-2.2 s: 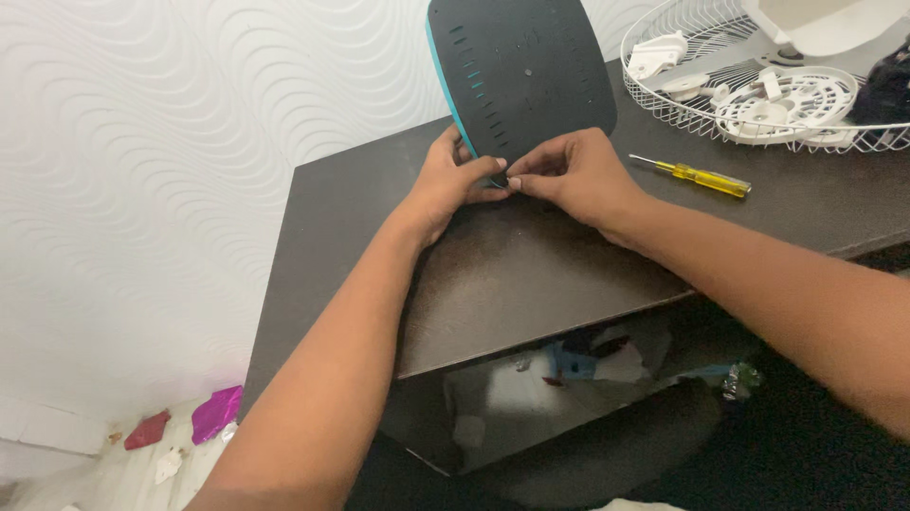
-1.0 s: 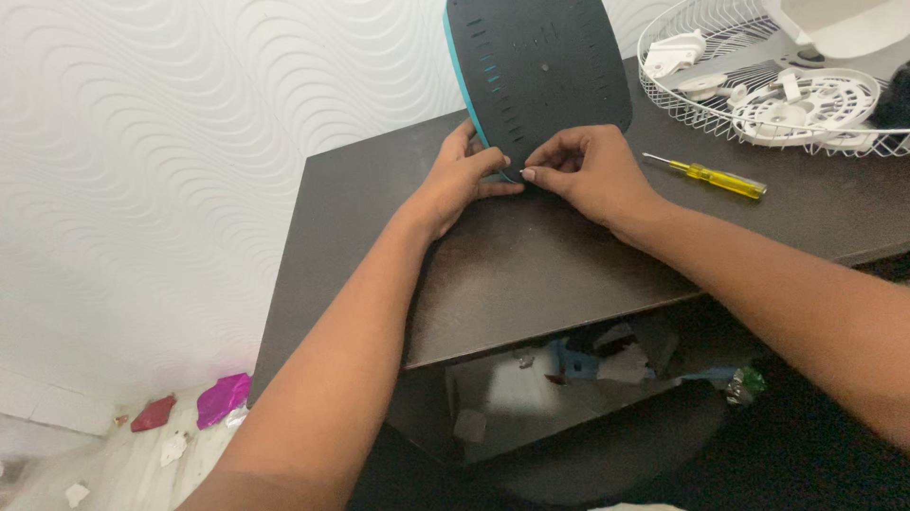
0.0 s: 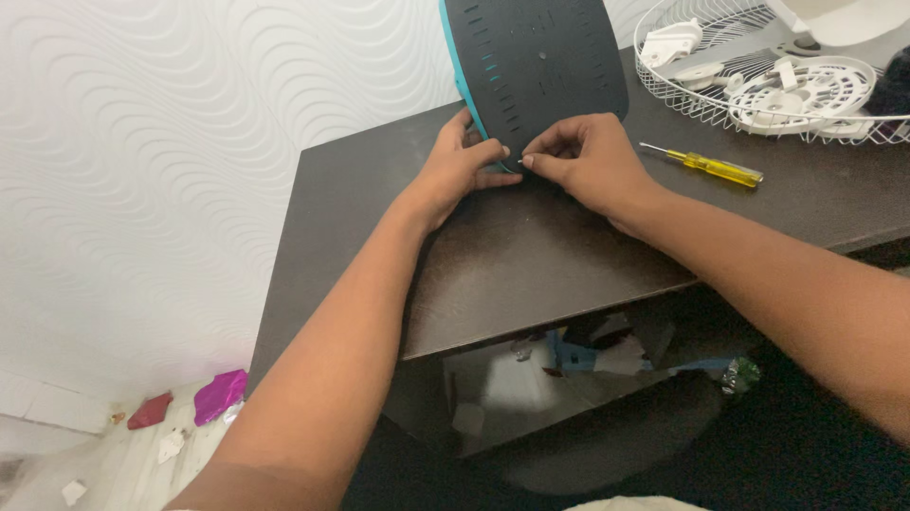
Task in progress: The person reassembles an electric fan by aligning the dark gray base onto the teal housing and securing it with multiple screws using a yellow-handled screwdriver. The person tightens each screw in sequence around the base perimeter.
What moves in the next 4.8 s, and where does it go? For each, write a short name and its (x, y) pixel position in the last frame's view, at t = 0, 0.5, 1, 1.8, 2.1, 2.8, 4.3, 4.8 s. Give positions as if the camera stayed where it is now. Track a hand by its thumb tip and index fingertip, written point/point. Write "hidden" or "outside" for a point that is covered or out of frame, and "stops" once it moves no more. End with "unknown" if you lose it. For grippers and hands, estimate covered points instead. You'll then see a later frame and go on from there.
dark gray and teal fan base: (535, 64) (520, 62) (509, 53) (511, 57) (511, 58) (510, 63) (513, 72) (512, 70)
yellow-handled screwdriver: (707, 165) (707, 165) (707, 165) (668, 147) (647, 156) (576, 157) stops
left hand: (501, 146)/(486, 104) (516, 158)/(486, 99) (513, 160)/(472, 94) (516, 158)/(469, 92) (514, 156)/(468, 91) (512, 152)/(476, 90) stops
right hand: (528, 162)/(528, 157) (530, 161)/(531, 157) (522, 152)/(533, 160) (658, 161)/(671, 131) (653, 159)/(652, 138) (584, 172)/(557, 142) (571, 153)/(569, 142) (572, 148)/(576, 144)

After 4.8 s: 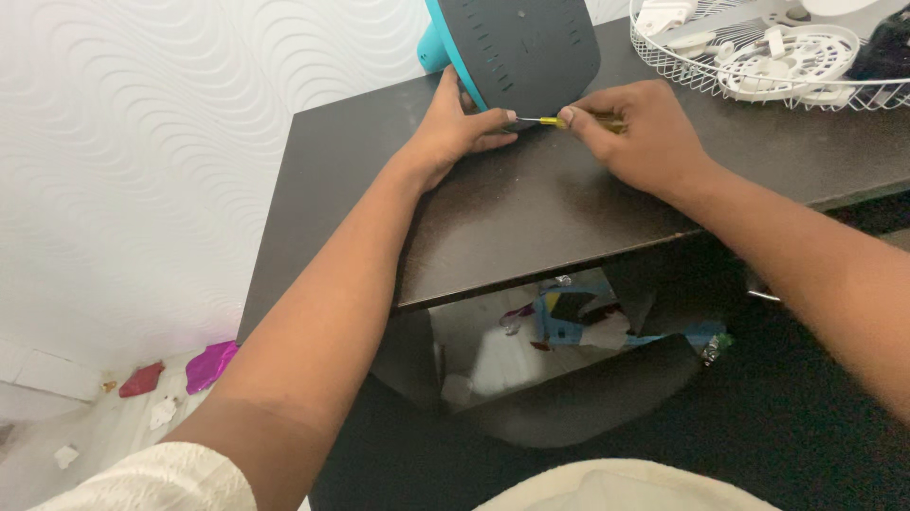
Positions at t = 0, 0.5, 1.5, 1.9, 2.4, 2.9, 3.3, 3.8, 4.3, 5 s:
yellow-handled screwdriver: (576, 122) (574, 120) (570, 113) (576, 113) (575, 114) (578, 109) (570, 102) (568, 101) (566, 105) (561, 103)
right hand: (568, 117)/(572, 115) (569, 132)/(577, 111) (568, 109)/(577, 98) (564, 115)/(584, 110) (565, 118)/(583, 109) (568, 119)/(593, 104) (560, 117)/(583, 94) (556, 113)/(582, 92) (556, 119)/(585, 92) (555, 122)/(569, 80)

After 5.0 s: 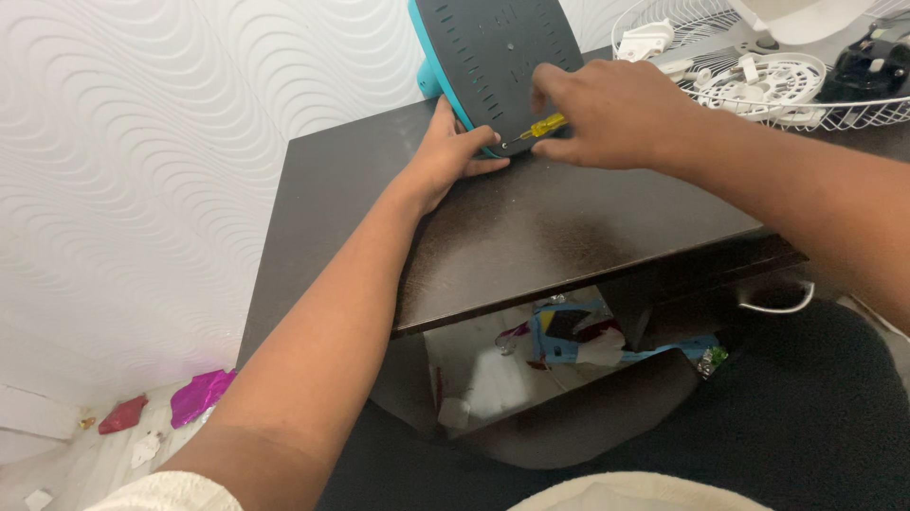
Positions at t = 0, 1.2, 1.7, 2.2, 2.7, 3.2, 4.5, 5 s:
dark gray and teal fan base: (498, 60) (494, 62) (495, 60) (493, 60) (494, 62) (493, 64) (480, 61) (479, 58)
yellow-handled screwdriver: (547, 126) (543, 128) (534, 134) (539, 129) (534, 142) (542, 144) (513, 146) (523, 142)
left hand: (495, 135)/(471, 86) (491, 116)/(464, 87) (498, 117)/(474, 89) (496, 118)/(469, 89) (499, 115)/(471, 88) (500, 112)/(470, 102) (489, 107)/(463, 99) (488, 110)/(457, 102)
right hand: (542, 143)/(554, 104) (530, 142)/(552, 118) (533, 151)/(538, 130) (527, 147)/(540, 129) (531, 129)/(557, 133) (534, 160)/(537, 145) (521, 142)/(536, 140) (519, 132)/(537, 154)

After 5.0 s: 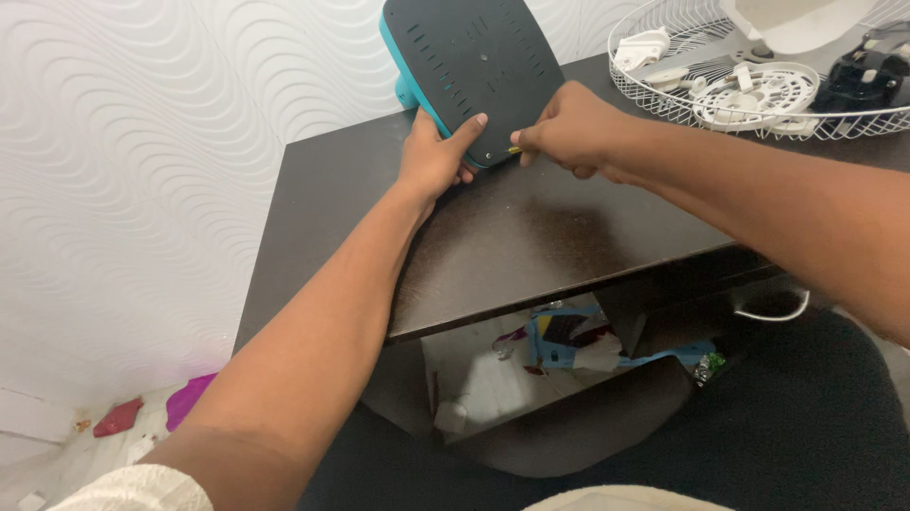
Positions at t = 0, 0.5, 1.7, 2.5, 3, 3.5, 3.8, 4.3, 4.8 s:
dark gray and teal fan base: (473, 67) (474, 67) (482, 60) (458, 77) stops
yellow-handled screwdriver: (518, 149) (537, 141) (519, 155) (695, 52) (671, 67) stops
small silver screw: (488, 155) (488, 154) (487, 157) (463, 161) (448, 163) stops
left hand: (483, 117)/(453, 109) (484, 115)/(475, 135) (487, 128)/(476, 141) (521, 106)/(517, 80) (584, 147)/(583, 118) (580, 137)/(578, 115) stops
right hand: (513, 139)/(531, 161) (523, 154)/(524, 141) (522, 141)/(531, 165) (675, 80)/(680, 72) (667, 96)/(664, 82) (667, 97)/(669, 80) (665, 98)/(671, 78) (668, 102)/(672, 78) (659, 108)/(658, 91)

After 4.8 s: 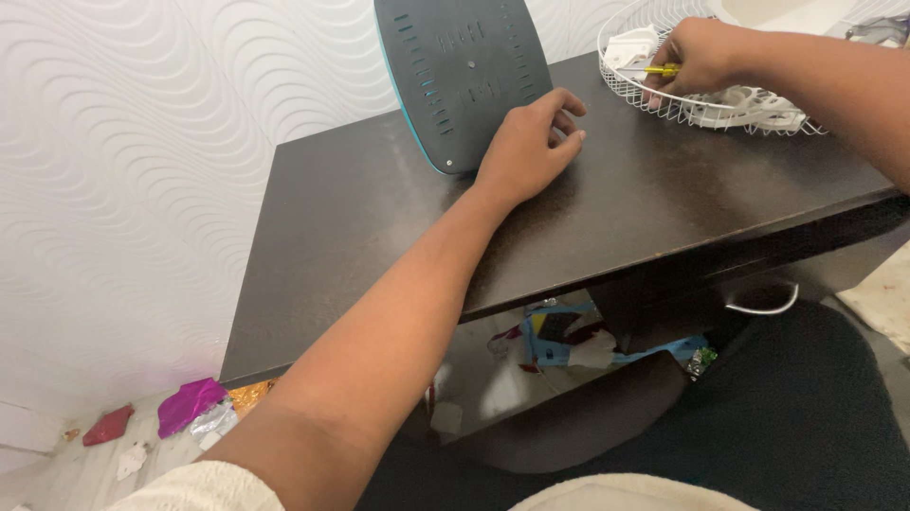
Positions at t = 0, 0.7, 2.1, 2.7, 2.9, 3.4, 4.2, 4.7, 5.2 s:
dark gray and teal fan base: (465, 71) (465, 71) (465, 71) (472, 79) (476, 80) (479, 82) (482, 81) (477, 81) (475, 71)
yellow-handled screwdriver: (664, 71) (672, 36) (608, 93) (599, 93) (596, 96) (589, 100) (585, 110) (589, 110) (614, 108)
left hand: (581, 135)/(578, 113) (577, 133)/(574, 112) (465, 47)/(424, 12) (449, 65)/(426, 65) (451, 64)/(433, 66) (456, 65)/(438, 64) stops
right hand: (653, 108)/(650, 91) (651, 71)/(660, 68) (566, 114)/(568, 106) (563, 113)/(562, 110) (562, 121)/(559, 114) (556, 131)/(557, 123) (561, 125)/(563, 119) (568, 128)/(571, 110) (593, 116)/(594, 105)

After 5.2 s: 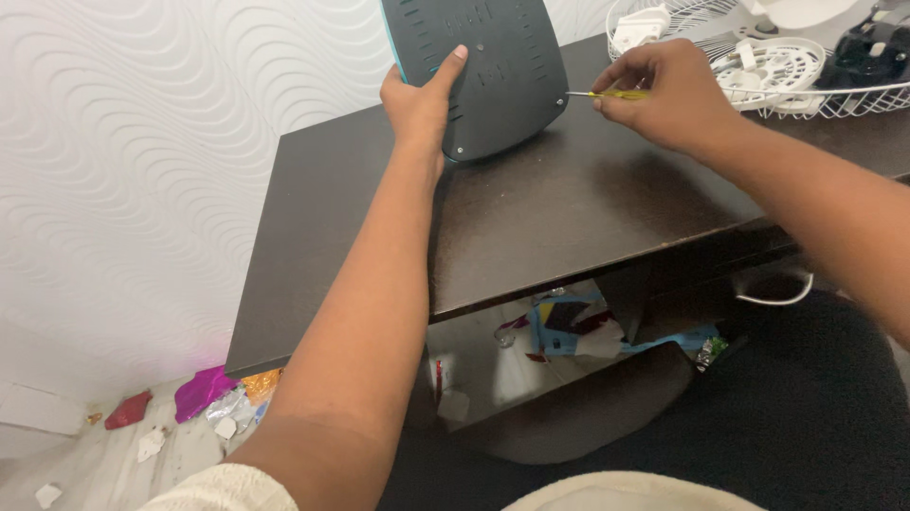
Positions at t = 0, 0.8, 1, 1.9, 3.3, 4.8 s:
yellow-handled screwdriver: (621, 95) (595, 90) (620, 96) (588, 96) (592, 87) (599, 80)
left hand: (462, 53)/(439, 55) (437, 31)/(358, 23) (440, 30)/(361, 26) (467, 48)/(439, 53) (467, 47)/(433, 49) (588, 81)/(603, 84)
right hand: (599, 105)/(601, 93) (596, 101)/(605, 86) (598, 105)/(603, 85) (592, 92)/(598, 87) (596, 101)/(588, 71) (619, 77)/(619, 62)

